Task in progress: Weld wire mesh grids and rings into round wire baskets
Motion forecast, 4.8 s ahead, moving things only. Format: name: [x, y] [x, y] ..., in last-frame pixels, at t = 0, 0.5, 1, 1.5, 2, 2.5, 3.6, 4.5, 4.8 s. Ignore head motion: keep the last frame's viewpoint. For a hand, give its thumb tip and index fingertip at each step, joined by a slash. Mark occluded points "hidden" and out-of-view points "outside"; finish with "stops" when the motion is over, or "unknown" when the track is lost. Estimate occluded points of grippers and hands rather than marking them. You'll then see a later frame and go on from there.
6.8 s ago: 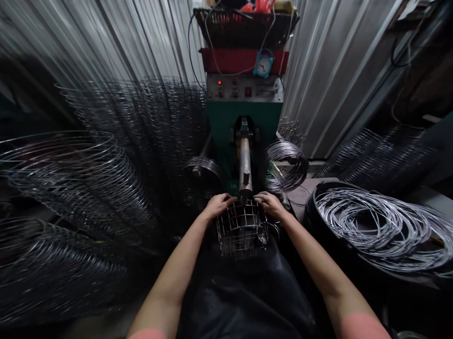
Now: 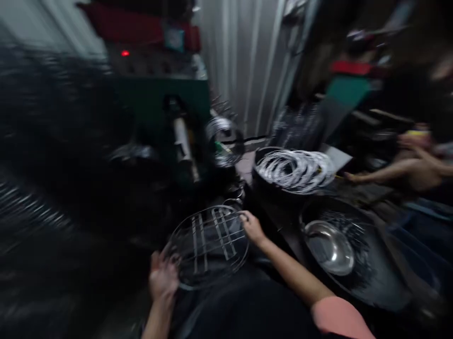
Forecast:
wire mesh basket grid: [209, 245] [217, 242] [217, 246] [215, 247] [213, 248] [212, 248] [216, 245] [219, 240] [219, 240]
plain wire ring: [209, 245] [219, 246] [218, 250] [217, 251] [214, 252] [212, 253] [217, 248] [220, 243] [220, 243]
left hand: [156, 253]/[165, 248] [175, 244]/[174, 240] [179, 247]/[178, 241] [177, 260]/[178, 248] [190, 281]/[176, 250] [191, 278]/[179, 248] [182, 280]/[179, 248] [173, 190]/[169, 184] [169, 195]/[172, 192]
right hand: [239, 217]/[236, 216] [240, 219]/[238, 216] [237, 217]/[233, 215] [240, 228]/[237, 221] [243, 235]/[239, 224] [243, 233]/[239, 223] [231, 168]/[233, 173] [231, 175]/[238, 179] [231, 177]/[238, 180]

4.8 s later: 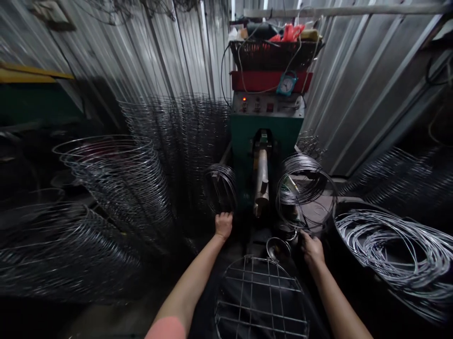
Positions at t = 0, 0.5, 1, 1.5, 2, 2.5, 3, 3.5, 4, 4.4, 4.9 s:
wire mesh basket grid: [260, 301] [260, 301] [260, 301] [260, 301] [257, 305] [255, 308] [254, 308] [253, 311] [257, 312] stops
plain wire ring: [306, 201] [317, 214] [332, 211] [258, 307] [258, 310] [255, 314] [255, 315] [253, 314] [259, 314] hidden hidden
wire ring with crossbars: [221, 192] [210, 200] [171, 252] hidden hidden hidden hidden hidden [152, 266] [241, 284] [248, 299]
left hand: [230, 217]/[232, 214] [214, 218]/[217, 209] [186, 229]/[187, 221] [212, 276]/[217, 276] [217, 289]/[220, 272] [218, 289]/[222, 272] [215, 302]/[219, 277] outside/[219, 277] [149, 258]/[148, 240] [179, 276]/[188, 262] [210, 262]/[216, 253]
right hand: [300, 229]/[307, 236] [338, 238]/[339, 238] [400, 248]/[388, 234] [299, 298]/[296, 287] [301, 307]/[298, 287] [299, 310]/[295, 292] [301, 314]/[294, 295] outside/[297, 297] [321, 305]/[316, 289] [296, 277]/[290, 257] [297, 287]/[294, 271]

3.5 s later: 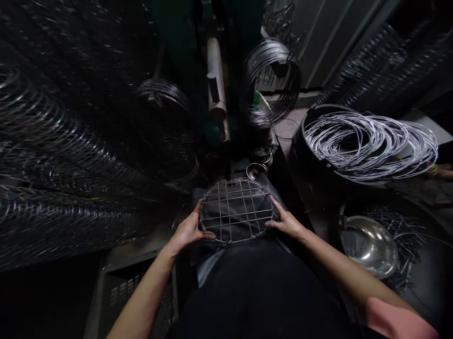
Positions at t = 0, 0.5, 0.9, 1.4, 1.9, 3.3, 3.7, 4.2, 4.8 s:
wire mesh basket grid: [236, 211] [238, 211] [238, 211] [238, 211] [238, 211] [237, 208] [237, 209] [238, 209] [225, 172]
wire ring with crossbars: hidden [113, 208] [210, 196] [225, 205] [235, 205] [237, 210] [237, 210] [238, 209] hidden
left hand: [213, 234]/[203, 200] [97, 202]/[91, 188] [129, 206]/[138, 193] [178, 189]/[183, 180] [197, 192]/[196, 182] [212, 233]/[200, 196] [202, 216]/[195, 184] [248, 182]/[250, 179] [221, 191]/[216, 143]
right hand: [266, 222]/[269, 194] [286, 193]/[284, 185] [264, 178]/[259, 165] [267, 186]/[265, 176] [269, 188]/[267, 175] [272, 200]/[268, 189] [279, 185]/[278, 176] [281, 182]/[281, 179] [275, 194]/[273, 190]

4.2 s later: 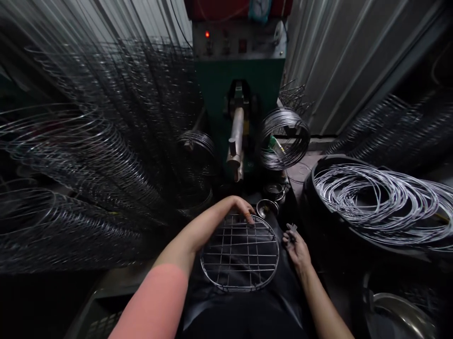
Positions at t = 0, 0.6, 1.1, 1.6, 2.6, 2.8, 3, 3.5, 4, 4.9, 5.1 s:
wire mesh basket grid: [239, 252] [230, 215] [230, 212] [233, 206] [233, 197] [231, 194] [232, 195] [234, 188] [236, 182] [236, 212] [236, 211]
left hand: [253, 225]/[256, 221] [224, 234]/[226, 188] [231, 225]/[234, 193] [233, 216]/[234, 186] [232, 205]/[231, 179] [232, 200]/[230, 175] [233, 197]/[230, 172] [229, 193]/[225, 165] [224, 200]/[214, 172] [232, 222]/[232, 194] [231, 221]/[231, 193]
right hand: [289, 229]/[289, 225] [280, 242]/[279, 236] [239, 216]/[237, 216] [242, 217]/[236, 209] [243, 204]/[235, 201] [244, 198]/[235, 195] [243, 192]/[240, 188] [264, 194]/[263, 192] unknown

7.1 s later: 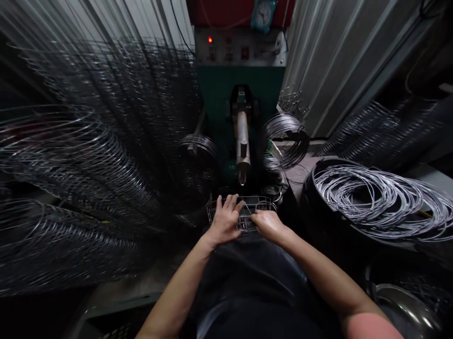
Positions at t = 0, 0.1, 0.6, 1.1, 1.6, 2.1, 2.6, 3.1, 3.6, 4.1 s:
wire mesh basket grid: [242, 216] [240, 214] [241, 210] [244, 201] [239, 198] [237, 188] [234, 190] [230, 192] [243, 202] [245, 203]
left hand: [239, 226]/[242, 202] [236, 225]/[239, 201] [236, 221]/[234, 194] [237, 210]/[234, 184] [237, 200]/[232, 177] [236, 190]/[229, 170] unknown
right hand: [257, 223]/[252, 224] [255, 223]/[249, 223] [254, 222]/[243, 217] [252, 208]/[242, 205] [249, 197]/[242, 192] [272, 224]/[268, 220] [275, 234]/[270, 230] [251, 197]/[243, 193] [246, 204]/[240, 200] [249, 213]/[241, 209]

